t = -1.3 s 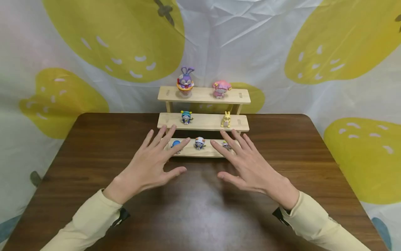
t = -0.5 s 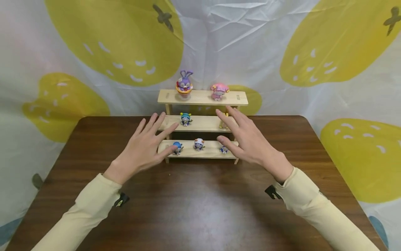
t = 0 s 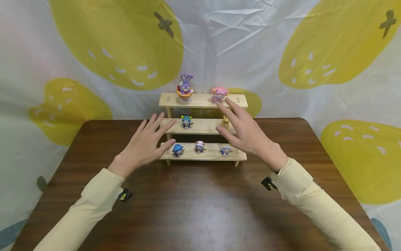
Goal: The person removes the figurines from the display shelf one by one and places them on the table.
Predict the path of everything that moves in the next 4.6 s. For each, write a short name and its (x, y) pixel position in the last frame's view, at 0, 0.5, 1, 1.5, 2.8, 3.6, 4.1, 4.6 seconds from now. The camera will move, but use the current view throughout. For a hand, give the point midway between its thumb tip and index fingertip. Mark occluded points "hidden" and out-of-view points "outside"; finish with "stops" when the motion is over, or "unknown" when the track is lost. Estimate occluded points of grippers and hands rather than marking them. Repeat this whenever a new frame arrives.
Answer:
pink figurine: (219, 93) (219, 93) (219, 93) (219, 93) (217, 93) (214, 96) (208, 105) (202, 116)
left hand: (178, 130) (178, 127) (175, 123) stops
right hand: (218, 116) (218, 107) (219, 98) (218, 95) (216, 94) (212, 97) (206, 106) (200, 116)

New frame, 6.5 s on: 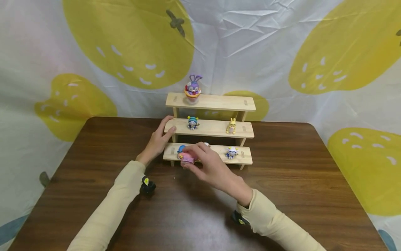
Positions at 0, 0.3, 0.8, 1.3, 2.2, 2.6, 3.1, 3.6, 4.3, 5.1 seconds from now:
pink figurine: (187, 158) (184, 167) (181, 177) (179, 182) (179, 186) stops
right hand: (186, 157) (184, 165) (180, 175) (179, 180) (178, 184) (179, 184) (181, 176) (185, 158) (194, 117) (198, 93)

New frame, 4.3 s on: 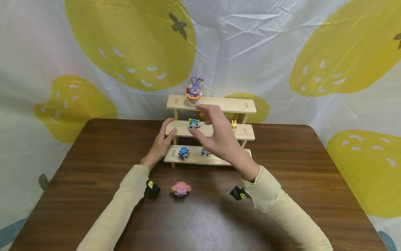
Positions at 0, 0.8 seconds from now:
right hand: (196, 119) (200, 96)

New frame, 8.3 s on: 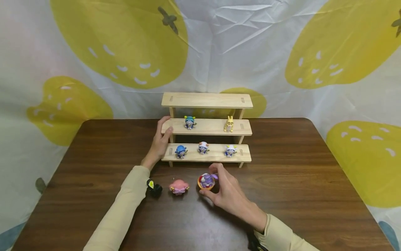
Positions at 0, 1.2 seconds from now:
right hand: (207, 177) (219, 142)

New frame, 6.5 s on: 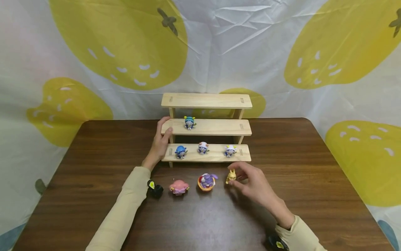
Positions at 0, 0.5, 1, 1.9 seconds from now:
right hand: (231, 173) (230, 177) (230, 174) (224, 141)

